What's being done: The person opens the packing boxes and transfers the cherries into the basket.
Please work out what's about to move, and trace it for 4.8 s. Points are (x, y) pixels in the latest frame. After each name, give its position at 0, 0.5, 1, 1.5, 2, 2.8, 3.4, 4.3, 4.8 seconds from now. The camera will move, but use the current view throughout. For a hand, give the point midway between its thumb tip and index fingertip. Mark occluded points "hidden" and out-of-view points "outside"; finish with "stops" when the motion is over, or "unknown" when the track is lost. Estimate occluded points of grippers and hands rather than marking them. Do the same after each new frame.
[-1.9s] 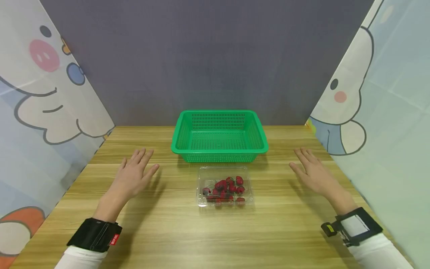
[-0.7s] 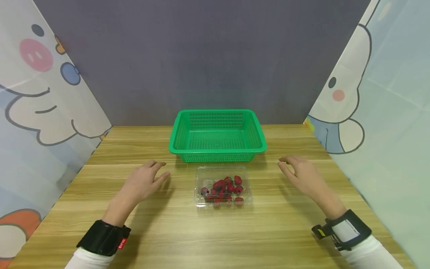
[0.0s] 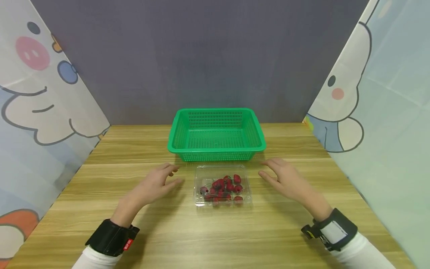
left hand: (178, 177) (187, 184) (193, 187) (195, 185) (195, 187) (196, 186) stops
right hand: (261, 171) (241, 183) (230, 195) (229, 194) (228, 192) (227, 191) (227, 188) (227, 183) (227, 178)

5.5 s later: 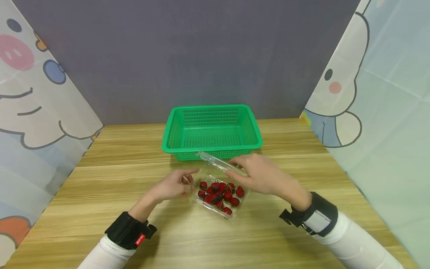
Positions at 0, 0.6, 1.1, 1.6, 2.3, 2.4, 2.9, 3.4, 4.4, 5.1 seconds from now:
left hand: (194, 182) (190, 181) (189, 179) (189, 176) (187, 174) (187, 173) (187, 172) (187, 171) (188, 167) (189, 165)
right hand: (226, 171) (229, 164) (240, 153) (247, 156) (252, 161) (254, 163) (261, 170) (264, 177) (260, 185) (254, 174)

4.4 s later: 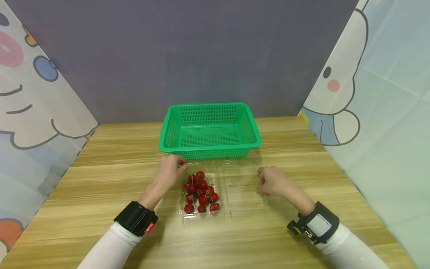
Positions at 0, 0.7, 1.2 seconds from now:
right hand: (259, 184) (252, 173) (226, 176)

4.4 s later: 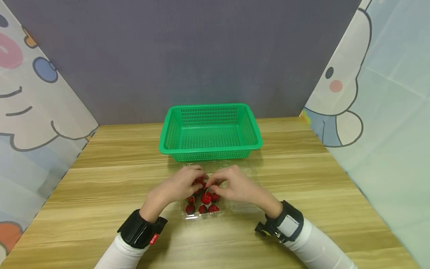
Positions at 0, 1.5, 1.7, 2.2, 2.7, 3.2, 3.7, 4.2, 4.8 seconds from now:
pair of red cherries: (209, 198) (223, 164) (225, 158) (230, 146) (234, 137) (237, 135) (238, 134) (239, 133) (239, 137)
left hand: (203, 187) (206, 195) stops
right hand: (207, 192) (224, 155) (226, 149) (232, 135) (235, 124) (238, 123) (239, 122) stops

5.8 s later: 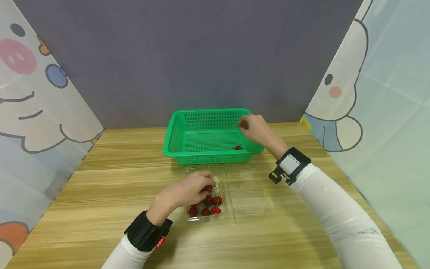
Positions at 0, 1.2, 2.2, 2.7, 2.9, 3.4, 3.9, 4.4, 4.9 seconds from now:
pair of red cherries: (208, 193) (204, 181) (202, 170) (202, 163) (200, 160) (198, 154) (197, 149) (195, 144) (193, 139)
left hand: (210, 194) (205, 181) (203, 169) (201, 162) (199, 158) (197, 150) (196, 144) (193, 139) (190, 135)
right hand: (239, 128) (222, 154) (213, 203) (212, 209) (211, 210) (212, 213) (212, 216) stops

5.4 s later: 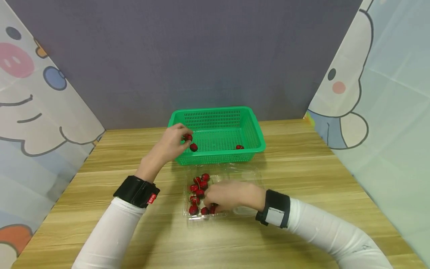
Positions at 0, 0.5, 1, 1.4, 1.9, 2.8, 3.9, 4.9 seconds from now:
pair of red cherries: (191, 143) (190, 143) (198, 151) stops
pair of red cherries: (213, 208) (212, 207) (212, 204) (212, 202) (214, 198) (217, 186) (228, 160) (238, 137)
left hand: (189, 138) (188, 138) (188, 138) (189, 140) (193, 146) (203, 171) (197, 184) (196, 186)
right hand: (213, 217) (211, 216) (210, 213) (210, 209) (212, 206) (213, 193) (225, 167) (236, 142)

